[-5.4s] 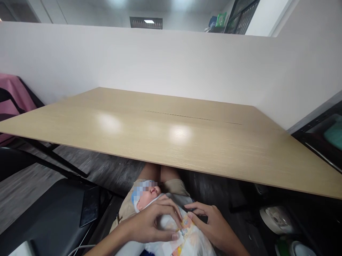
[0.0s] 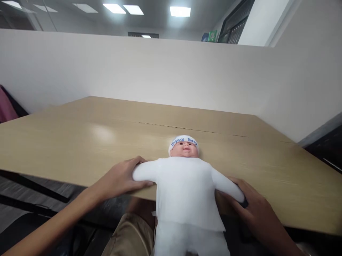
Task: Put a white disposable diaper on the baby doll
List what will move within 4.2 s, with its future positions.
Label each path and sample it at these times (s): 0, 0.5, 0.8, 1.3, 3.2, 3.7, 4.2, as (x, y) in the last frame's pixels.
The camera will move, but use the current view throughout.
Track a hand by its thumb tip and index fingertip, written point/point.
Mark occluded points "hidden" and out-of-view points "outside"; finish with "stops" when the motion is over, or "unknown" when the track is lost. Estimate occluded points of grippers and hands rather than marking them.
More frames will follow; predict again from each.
baby doll in white outfit: (187, 203) (182, 148) (181, 132) (181, 124) stops
white disposable diaper: hidden hidden hidden hidden outside (174, 213) (171, 196)
left hand: (151, 180)/(148, 166) (159, 139)/(152, 136) (162, 126)/(155, 124) (159, 122)/(155, 117) outside (173, 252)/(171, 239) (163, 152)/(181, 145)
right hand: (224, 189)/(223, 182) (204, 144)/(205, 143) (199, 130)/(201, 129) (199, 125)/(201, 120) outside (180, 201)/(182, 178) (171, 189)/(170, 170)

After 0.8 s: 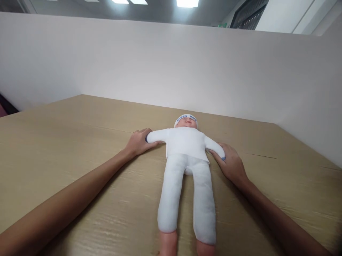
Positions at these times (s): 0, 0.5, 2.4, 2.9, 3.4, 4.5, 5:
baby doll in white outfit: (187, 153) (186, 138) (187, 147) (187, 147) (187, 147) (186, 133) (183, 131)
white disposable diaper: hidden hidden hidden outside outside (184, 204) (183, 196)
left hand: (162, 141)/(153, 137) (158, 133)/(153, 125) unknown
right hand: (212, 149)/(214, 145) (210, 140)/(213, 133) unknown

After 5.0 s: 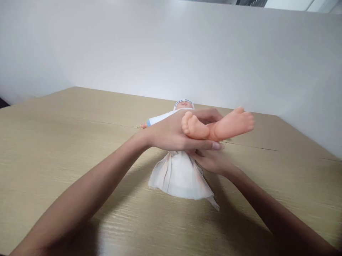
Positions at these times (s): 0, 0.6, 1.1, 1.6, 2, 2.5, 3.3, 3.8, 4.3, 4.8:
baby doll in white outfit: (184, 124) (187, 135) (185, 136) (185, 136) (184, 133) (184, 155) (183, 160) stops
white disposable diaper: (185, 190) (184, 178) (183, 176) (186, 165) (185, 132) (184, 157) (183, 167) (183, 168) (184, 161) (175, 162)
left hand: (222, 148)/(224, 134) (159, 178)/(171, 165) (153, 174)/(169, 173) (170, 158)/(170, 158) (178, 113)/(173, 119) (174, 131)/(169, 135) (209, 162)/(205, 144) (206, 163)/(205, 141) (162, 146)/(163, 138) (152, 146)/(141, 151)

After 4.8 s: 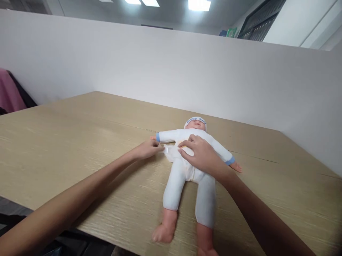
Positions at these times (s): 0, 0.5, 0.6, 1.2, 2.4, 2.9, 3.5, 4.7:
white disposable diaper: (185, 162) (188, 162) (189, 161) (189, 158) (195, 162) (194, 163) (194, 164) (190, 160)
left hand: (166, 147)/(156, 150) (188, 133)/(186, 140) (186, 135)/(183, 138) (179, 137)/(178, 139) (188, 178)/(185, 179) (186, 175)/(178, 166) (191, 172)/(190, 167) (174, 139)/(172, 132)
right hand: (180, 148)/(178, 148) (185, 141)/(185, 131) (187, 139)/(185, 131) (200, 146)/(192, 140) (197, 185)/(195, 183) (201, 177)/(208, 172) (201, 177)/(202, 180) (211, 146)/(212, 145)

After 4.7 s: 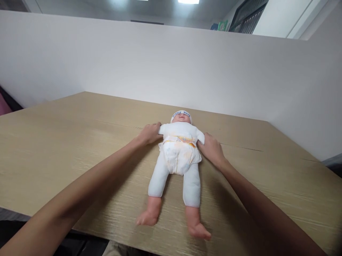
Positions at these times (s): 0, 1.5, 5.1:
baby doll in white outfit: (179, 151) outside outside
white disposable diaper: (179, 154) hidden outside
left hand: (163, 135)/(161, 128) outside outside
right hand: (199, 139)/(200, 138) outside outside

